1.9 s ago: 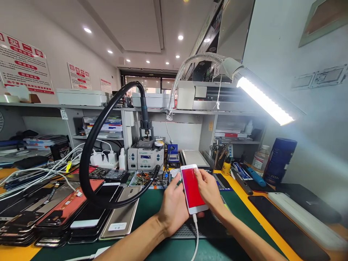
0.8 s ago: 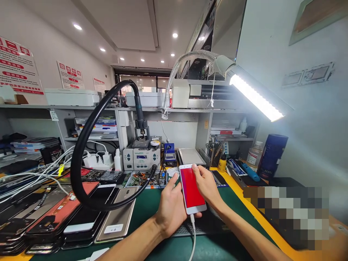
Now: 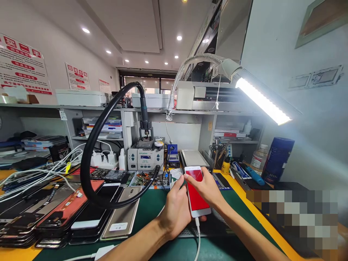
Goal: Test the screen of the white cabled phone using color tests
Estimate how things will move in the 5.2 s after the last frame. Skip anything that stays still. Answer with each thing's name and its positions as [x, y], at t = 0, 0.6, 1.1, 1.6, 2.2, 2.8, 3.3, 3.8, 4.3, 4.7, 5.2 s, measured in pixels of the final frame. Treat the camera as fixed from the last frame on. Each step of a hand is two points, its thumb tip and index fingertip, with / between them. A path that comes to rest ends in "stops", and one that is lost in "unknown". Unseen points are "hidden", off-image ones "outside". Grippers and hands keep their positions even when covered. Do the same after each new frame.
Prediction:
white smartphone with charging cable: [197, 191] [198, 192] [197, 191] [196, 190] [184, 178] [183, 177] [184, 178] [187, 181] [193, 186] [202, 195] [200, 192]
left hand: [183, 175]/[205, 179] [184, 176]/[205, 179] [182, 175]/[204, 178] [180, 173]/[201, 177] [170, 165]/[190, 168] [168, 164]/[188, 167] [171, 165]/[191, 169] [174, 167]/[194, 171] [181, 172]/[200, 175] [188, 179]/[208, 185] [184, 175]/[206, 180]
right hand: [187, 174]/[193, 174] [194, 164]/[202, 178] [198, 163]/[201, 176] [199, 163]/[197, 176] [192, 178]/[196, 194] [192, 189]/[195, 198] [185, 192]/[191, 190] [180, 195]/[185, 182] [183, 179]/[188, 173] [188, 166]/[195, 172] [208, 156]/[206, 167]

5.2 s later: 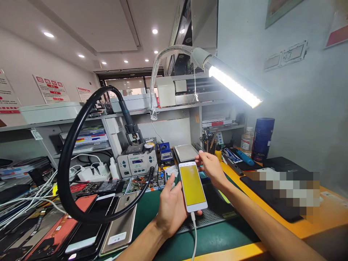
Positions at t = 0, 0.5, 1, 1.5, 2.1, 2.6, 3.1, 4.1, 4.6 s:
white smartphone with charging cable: [192, 186] [189, 184] [184, 181] [194, 188] [190, 185] [190, 185] [183, 181] [189, 186] [181, 181]
left hand: [175, 173]/[197, 173] [171, 170]/[193, 172] [168, 169]/[190, 170] [178, 174]/[199, 180] [174, 173]/[194, 174] [174, 172]/[194, 173] [168, 168]/[188, 170] [174, 171]/[195, 176] [165, 166]/[186, 168]
right hand: [197, 149]/[197, 159] [184, 185]/[182, 166] [182, 199]/[180, 173] [181, 167]/[186, 163] [183, 163]/[192, 173] [183, 162]/[192, 171] [180, 189]/[181, 183] [185, 162]/[190, 167] [183, 189]/[184, 179]

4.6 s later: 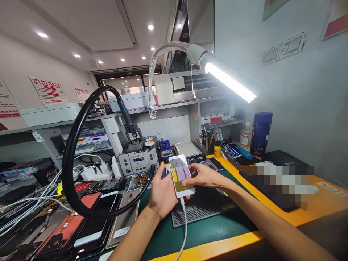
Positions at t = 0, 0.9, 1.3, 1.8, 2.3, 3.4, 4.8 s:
white smartphone with charging cable: [182, 176] [187, 179] [187, 180] [182, 175] [181, 175] [190, 180] [180, 174]
left hand: [165, 162]/[186, 164] [171, 165]/[191, 167] [171, 165]/[191, 167] [166, 162]/[186, 164] [164, 162]/[186, 163] [176, 167]/[195, 169] [163, 161]/[184, 162]
right hand: [183, 184]/[185, 175] [185, 161]/[189, 162] [186, 156]/[190, 161] [186, 177]/[189, 174] [189, 188]/[189, 180] [179, 162]/[185, 169] [185, 181]/[200, 185]

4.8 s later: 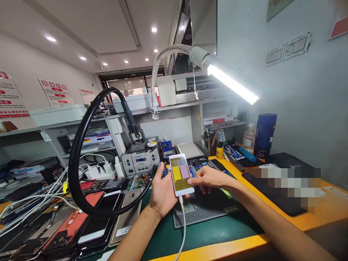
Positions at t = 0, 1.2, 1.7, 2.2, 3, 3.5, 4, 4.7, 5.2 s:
white smartphone with charging cable: [182, 175] [185, 176] [192, 181] [189, 178] [188, 179] [189, 180] [186, 177] [187, 178] [183, 175]
left hand: [165, 162]/[186, 163] [169, 165]/[190, 167] [178, 170]/[196, 169] [172, 167]/[193, 168] [172, 167]/[192, 166] [175, 168]/[193, 166] [169, 166]/[190, 166] [173, 167]/[191, 165] [168, 165]/[187, 163]
right hand: [186, 183]/[202, 187] [177, 185]/[179, 174] [180, 162]/[183, 167] [189, 157]/[187, 169] [184, 163]/[184, 169] [178, 169]/[183, 167] [187, 165]/[183, 170] [180, 170]/[183, 167] [178, 177]/[180, 169]

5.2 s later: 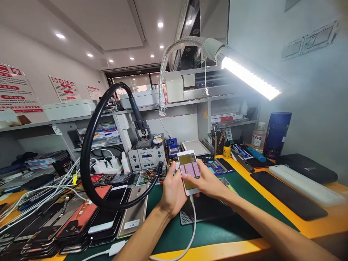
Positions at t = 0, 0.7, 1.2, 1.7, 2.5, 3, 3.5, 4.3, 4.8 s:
white smartphone with charging cable: [190, 173] [191, 172] [189, 172] [191, 172] [188, 172] [190, 172] [197, 179] [198, 180] [186, 170]
left hand: [176, 162]/[195, 161] [173, 160]/[195, 161] [175, 161]/[195, 161] [173, 160]/[196, 161] [173, 160]/[194, 160] [172, 159]/[194, 161] [181, 163]/[203, 167] [183, 164]/[204, 167] [171, 159]/[190, 159]
right hand: [185, 175]/[187, 167] [191, 173]/[187, 171] [183, 180]/[187, 173] [198, 179]/[187, 171] [183, 187]/[186, 170] [199, 187]/[187, 173] [202, 154]/[205, 165] [200, 163]/[195, 163] [198, 192]/[186, 173]

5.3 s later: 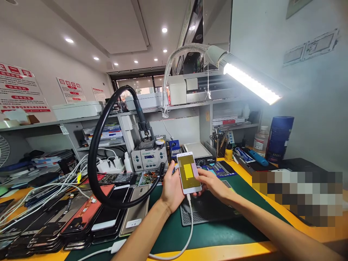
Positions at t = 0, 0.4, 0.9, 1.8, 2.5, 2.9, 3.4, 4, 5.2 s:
left hand: [175, 161]/[194, 162] [175, 160]/[194, 162] [176, 161]/[194, 164] [180, 163]/[195, 163] [184, 166]/[197, 165] stops
right hand: [194, 177]/[188, 176] [192, 175]/[192, 179] [189, 180]/[187, 175] [195, 188]/[189, 177] [193, 178]/[190, 177] [197, 179]/[193, 177] [197, 178]/[190, 170] [196, 178]/[190, 171] [195, 181]/[191, 172]

